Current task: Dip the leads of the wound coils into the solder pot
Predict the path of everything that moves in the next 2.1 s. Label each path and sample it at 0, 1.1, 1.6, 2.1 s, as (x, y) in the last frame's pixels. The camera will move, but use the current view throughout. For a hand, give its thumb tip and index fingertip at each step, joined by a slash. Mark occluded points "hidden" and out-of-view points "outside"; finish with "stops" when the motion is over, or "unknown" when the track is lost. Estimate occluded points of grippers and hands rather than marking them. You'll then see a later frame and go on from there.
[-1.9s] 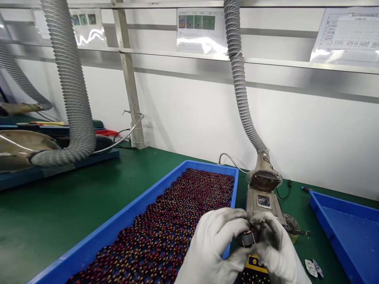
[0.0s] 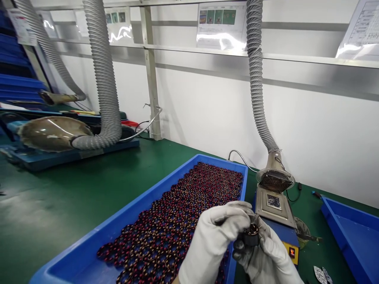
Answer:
black ring coil with copper windings: (251, 235) (256, 228) (258, 231) (252, 236)
left hand: (240, 217)/(243, 220) (242, 222)/(244, 203) (247, 223)/(248, 205) (246, 218)/(248, 205)
right hand: (261, 237)/(252, 218) (251, 239)/(264, 240) (255, 243)/(259, 254) (250, 245)/(251, 257)

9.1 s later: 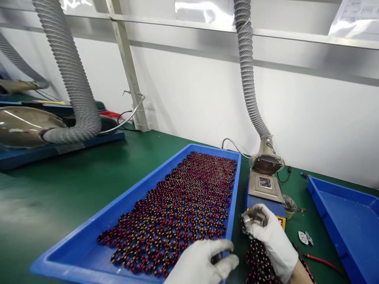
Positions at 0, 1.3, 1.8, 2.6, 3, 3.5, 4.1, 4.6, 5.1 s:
black ring coil with copper windings: (246, 221) (252, 213) (249, 208) (243, 207) (247, 211) (246, 214) (244, 215) (242, 216) (240, 215)
left hand: (234, 246)/(237, 242) (248, 216)/(253, 206) (238, 210)/(249, 200) (246, 219)/(251, 206) (235, 213)/(242, 204) (230, 209)/(234, 198) (245, 201)/(248, 194) (228, 203)/(227, 194) (226, 195)/(225, 184)
right hand: (240, 222)/(243, 215) (256, 211)/(256, 205) (251, 210)/(248, 196) (253, 208)/(242, 198) (251, 208)/(247, 200) (248, 210)/(244, 204) (242, 221)/(243, 220) (241, 221)/(242, 230) (236, 223)/(239, 228)

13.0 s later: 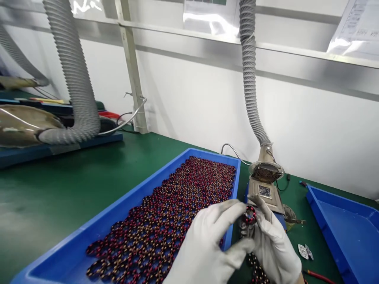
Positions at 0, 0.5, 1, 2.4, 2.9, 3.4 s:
black ring coil with red windings: (250, 215) (250, 220) (249, 220) (246, 220) (238, 230) (242, 227)
left hand: (239, 239)/(242, 211) (245, 224)/(252, 212) (240, 221)/(247, 215) (239, 234)/(248, 208) (227, 211)/(232, 215) (226, 210)/(228, 202)
right hand: (260, 217)/(253, 199) (254, 222)/(253, 209) (263, 212)/(261, 205) (255, 222)/(245, 211) (244, 223)/(240, 218) (247, 226)/(244, 215)

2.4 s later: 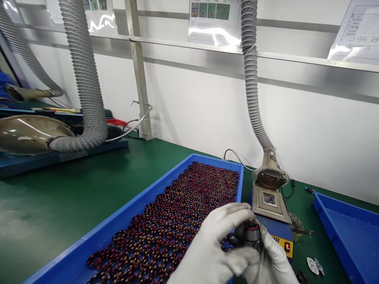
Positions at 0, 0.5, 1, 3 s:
black ring coil with red windings: (252, 231) (244, 242) (248, 238) (246, 245)
left hand: (245, 247)/(253, 218) (232, 221)/(238, 226) (231, 221)/(233, 212) (241, 222)/(239, 210)
right hand: (262, 234)/(251, 221) (250, 235)/(245, 229) (253, 237)/(249, 225) (246, 252)/(244, 271)

